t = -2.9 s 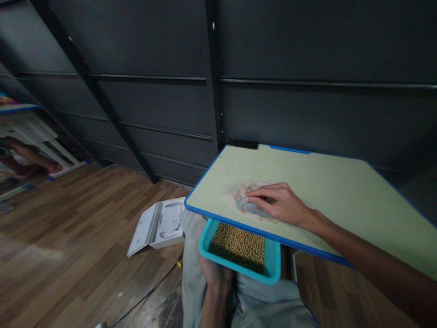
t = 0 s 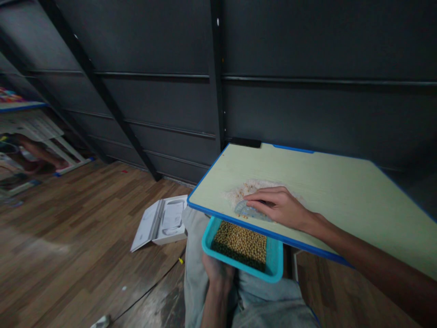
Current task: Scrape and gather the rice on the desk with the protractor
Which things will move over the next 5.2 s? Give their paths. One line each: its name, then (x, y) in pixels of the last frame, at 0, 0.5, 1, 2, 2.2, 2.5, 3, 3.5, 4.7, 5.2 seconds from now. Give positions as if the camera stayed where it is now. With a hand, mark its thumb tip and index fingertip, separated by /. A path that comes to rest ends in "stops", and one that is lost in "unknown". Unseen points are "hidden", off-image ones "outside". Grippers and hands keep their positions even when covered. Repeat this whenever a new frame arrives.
clear plastic protractor: (248, 209) (245, 212) (249, 206) (255, 198) (255, 197) (252, 202) (248, 205) (247, 207) (253, 199) (256, 204)
right hand: (251, 206)/(242, 202) (248, 210)/(240, 206) (251, 203)/(244, 198) (257, 192)/(248, 190) (257, 192)/(248, 190) (254, 197)/(247, 196) (251, 201)/(243, 199) (251, 203)/(242, 200) (256, 194)/(248, 191) (256, 199)/(251, 198)

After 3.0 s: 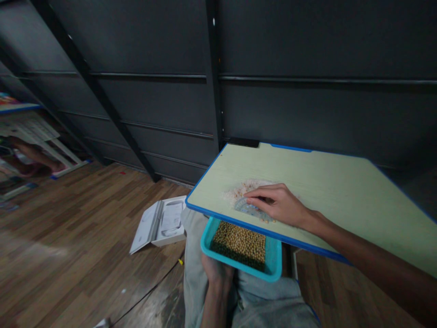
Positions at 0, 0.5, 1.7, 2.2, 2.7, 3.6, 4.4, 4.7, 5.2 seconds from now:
clear plastic protractor: (247, 205) (246, 207) (252, 199) (254, 204) (253, 210) (254, 216) (257, 199) (259, 192) (263, 178)
right hand: (250, 201)/(241, 199) (249, 203)/(240, 200) (254, 194)/(246, 191) (255, 199)/(250, 198) (254, 206)/(249, 204) (258, 211)/(253, 212) (261, 194)/(251, 196) (262, 187)/(253, 189) (268, 172)/(262, 172)

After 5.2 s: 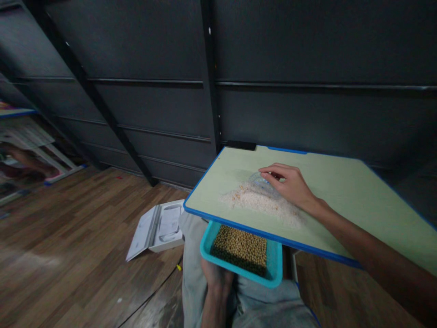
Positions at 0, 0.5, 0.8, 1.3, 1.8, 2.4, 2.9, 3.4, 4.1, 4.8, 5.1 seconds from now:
clear plastic protractor: (260, 180) (265, 172) (278, 164) (218, 151) (225, 166) (245, 178) (241, 181) (241, 184) (247, 189) (235, 201) (235, 205)
left hand: (215, 241)/(220, 232) (216, 241)/(219, 232) (215, 240)/(220, 231) (205, 245)/(210, 240) (208, 242)/(214, 233) (211, 241)/(214, 232) (212, 241)/(214, 232) unknown
right hand: (264, 175)/(258, 174) (266, 165)/(269, 168) (280, 158)/(280, 159) (221, 150)/(217, 150) (227, 165)/(223, 165) (251, 176)/(244, 175) (243, 180)/(236, 179) (245, 182)/(237, 181) (253, 185)/(244, 181) (244, 200)/(235, 194) (242, 204)/(231, 195)

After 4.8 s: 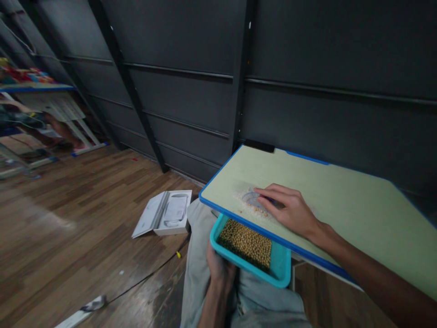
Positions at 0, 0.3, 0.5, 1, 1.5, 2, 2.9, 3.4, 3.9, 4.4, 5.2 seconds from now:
clear plastic protractor: (253, 200) (252, 203) (251, 204) (246, 212) (253, 201) (256, 196) (252, 202) (250, 206) (247, 209) (247, 210) (252, 199)
right hand: (262, 200)/(253, 192) (260, 203)/(249, 192) (259, 204)/(249, 193) (256, 214)/(247, 207) (261, 203)/(254, 198) (266, 197)/(258, 192) (260, 202)/(252, 196) (258, 206)/(249, 199) (256, 209)/(248, 201) (255, 211)/(247, 203) (260, 201)/(252, 195)

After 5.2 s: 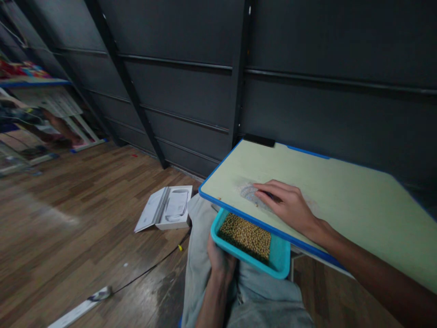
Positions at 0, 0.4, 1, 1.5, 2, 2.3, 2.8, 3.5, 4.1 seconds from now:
clear plastic protractor: (251, 193) (247, 199) (244, 195) (222, 195) (246, 173) (243, 181) (244, 191) (250, 188) (244, 192)
teal plastic tray of soybeans: (251, 241) (251, 241) (251, 240) (244, 234) (247, 237) stops
left hand: (221, 225)/(228, 217) (222, 224)/(229, 214) (219, 227)/(225, 219) (210, 229)/(217, 220) (215, 229)/(219, 221) (216, 229)/(219, 222) (218, 227)/(224, 219) stops
right hand: (260, 195)/(252, 189) (256, 200)/(247, 194) (252, 195)/(246, 188) (229, 193)/(222, 190) (249, 168)/(246, 166) (246, 175)/(241, 175) (247, 183)/(241, 184) (257, 185)/(250, 183) (253, 188)/(246, 186)

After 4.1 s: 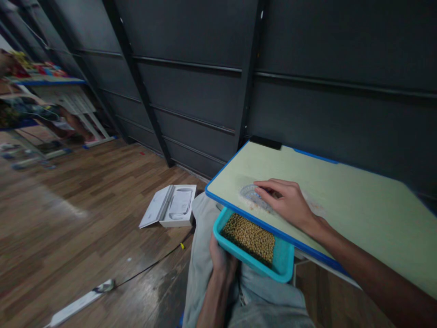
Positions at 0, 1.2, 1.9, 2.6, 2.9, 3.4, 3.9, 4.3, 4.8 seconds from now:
clear plastic protractor: (251, 193) (256, 186) (251, 193) (246, 197) (245, 198) (244, 199) (242, 202) (253, 191) (253, 193)
right hand: (259, 190)/(253, 187) (265, 184)/(257, 180) (259, 191)/(251, 187) (255, 195)/(247, 191) (254, 198)/(246, 192) (253, 199)/(245, 193) (251, 201)/(243, 195) (260, 189)/(253, 185) (261, 191)/(255, 188)

